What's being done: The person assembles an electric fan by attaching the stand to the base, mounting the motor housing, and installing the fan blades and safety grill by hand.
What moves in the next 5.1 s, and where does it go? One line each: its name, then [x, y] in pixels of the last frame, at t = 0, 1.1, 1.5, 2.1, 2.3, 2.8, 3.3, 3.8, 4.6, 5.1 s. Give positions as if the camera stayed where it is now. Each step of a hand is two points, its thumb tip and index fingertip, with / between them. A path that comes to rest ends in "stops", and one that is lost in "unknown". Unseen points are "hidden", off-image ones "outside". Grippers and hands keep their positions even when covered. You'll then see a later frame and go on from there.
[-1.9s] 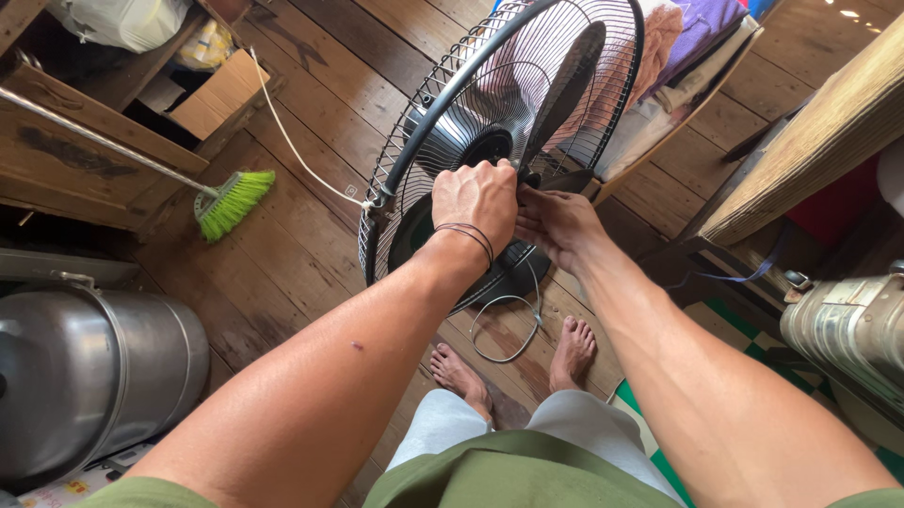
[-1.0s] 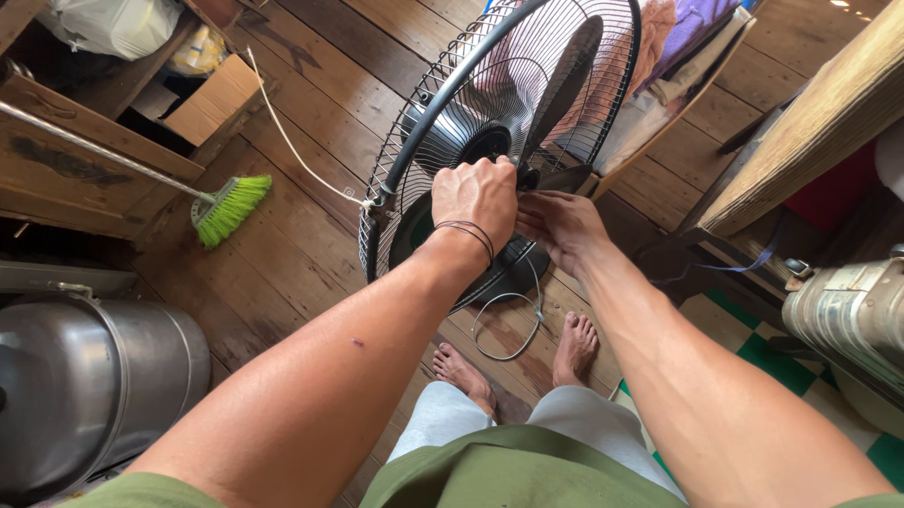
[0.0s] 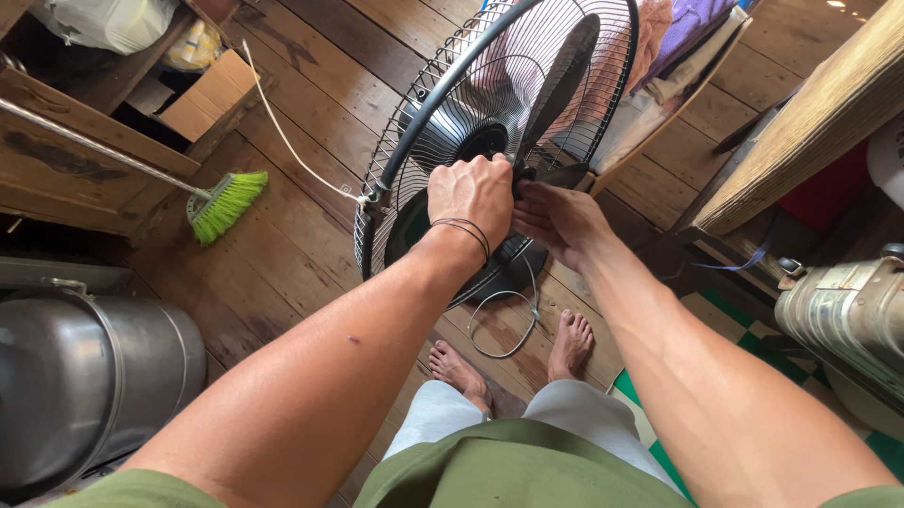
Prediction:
black three-blade fan propeller: [516, 161] [525, 163] [527, 167] [528, 166] [529, 168] [530, 171] [525, 169] [510, 172] [499, 191] [496, 190]
black fan body with rear wire guard: [476, 145] [476, 145] [476, 145] [476, 145] [476, 145] [476, 145] [484, 143] [465, 158] stops
left hand: [494, 185]/[495, 179] [501, 185]/[501, 180] [504, 184]/[503, 183] [505, 188]/[506, 174] [503, 186]/[508, 173] [507, 187]/[511, 177] [499, 178]/[500, 180] [482, 208]/[485, 194] [449, 212]/[453, 203] [455, 203]/[456, 191]
right hand: [535, 181]/[521, 193] [531, 183]/[532, 180] [525, 192]/[527, 192] [533, 180]/[524, 192] [526, 192]/[533, 185] [534, 204]/[545, 191] [541, 200]/[550, 195] [525, 194]/[520, 204] [504, 199]/[507, 202] [506, 198]/[506, 201]

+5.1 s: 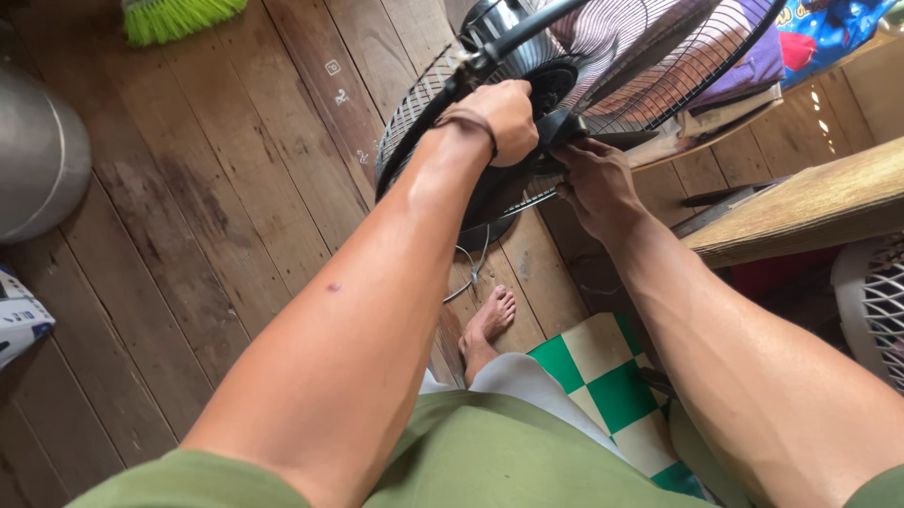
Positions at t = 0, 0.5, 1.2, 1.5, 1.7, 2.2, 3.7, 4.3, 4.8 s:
black three-blade fan propeller: [555, 128] [552, 125] [563, 126] [565, 118] [575, 119] [576, 110] [568, 116] stops
round black blade cap nut: hidden hidden [558, 149] [564, 141] [566, 141] [569, 133] [560, 144] stops
black fan body with rear wire guard: [540, 85] [534, 87] [527, 81] [522, 74] [528, 66] stops
left hand: [515, 119]/[516, 108] [505, 156]/[515, 101] [532, 165]/[519, 123] [541, 157]/[528, 130] [546, 149]/[535, 122] [546, 155]/[548, 134] [542, 157]/[537, 133] [540, 160]/[532, 141] [538, 161]/[529, 142]
right hand: [557, 142]/[553, 145] [555, 140]/[547, 136] [587, 144]/[572, 152] [559, 150]/[561, 136] [555, 145]/[563, 139] [559, 133]/[561, 129] [570, 135]/[556, 141] [575, 137]/[553, 144] [580, 134]/[556, 149]

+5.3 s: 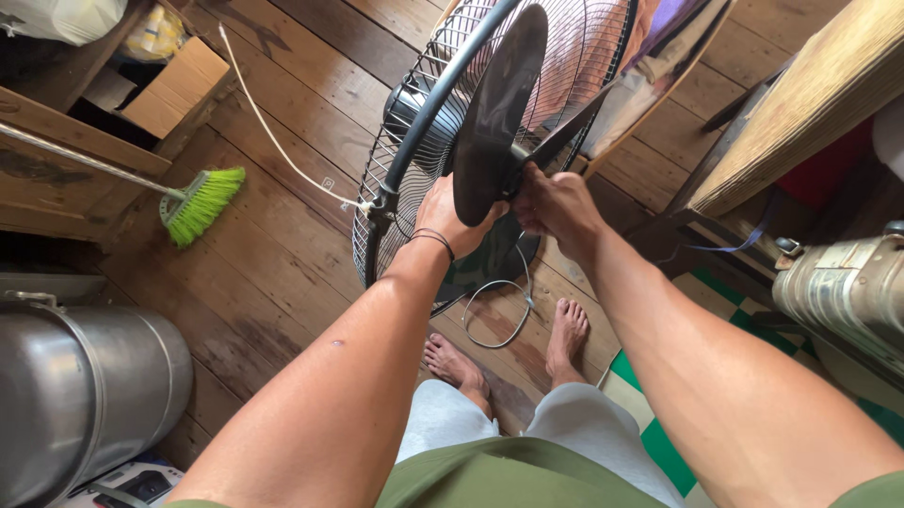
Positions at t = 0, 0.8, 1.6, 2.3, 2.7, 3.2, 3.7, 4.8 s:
round black blade cap nut: [517, 182] [512, 183] [512, 181] [526, 177] [621, 167] [600, 209] [530, 261] [488, 262]
black fan body with rear wire guard: [452, 143] [452, 143] [452, 143] [452, 143] [436, 147] [440, 161] stops
left hand: [504, 208]/[489, 188] [501, 210]/[487, 196] [502, 208]/[486, 190] [500, 206]/[483, 194] [485, 228]/[454, 189] [502, 263]/[485, 271] [554, 263]/[546, 250] [510, 263]/[503, 254]
right hand: [526, 159]/[517, 195] [521, 175]/[512, 185] [516, 170]/[507, 191] [543, 181]/[535, 179] [651, 179]/[609, 164] [634, 206]/[601, 205] [553, 239]/[550, 257] [504, 181]/[505, 188]

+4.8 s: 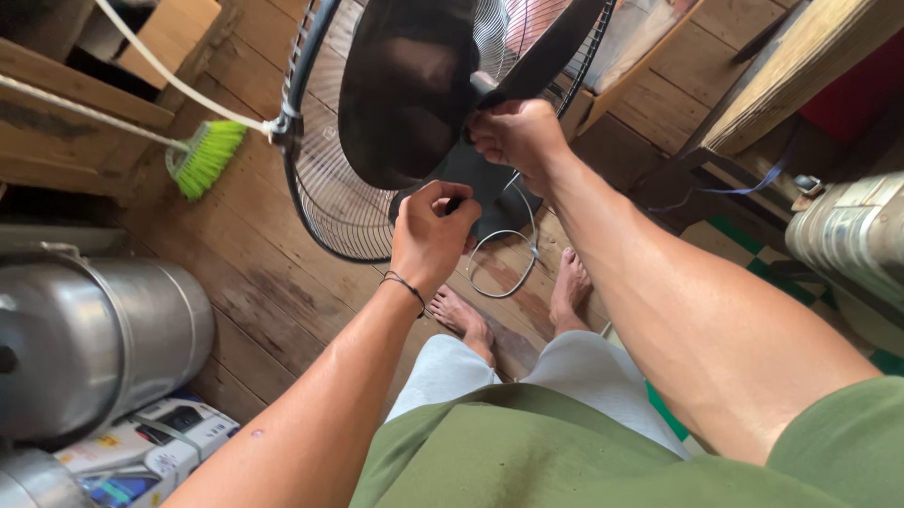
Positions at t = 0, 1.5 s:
black three-blade fan propeller: [473, 102] [495, 100]
left hand: [474, 206]/[469, 197] [444, 219]/[433, 184]
right hand: [474, 116]/[476, 124] [515, 129]/[515, 121]

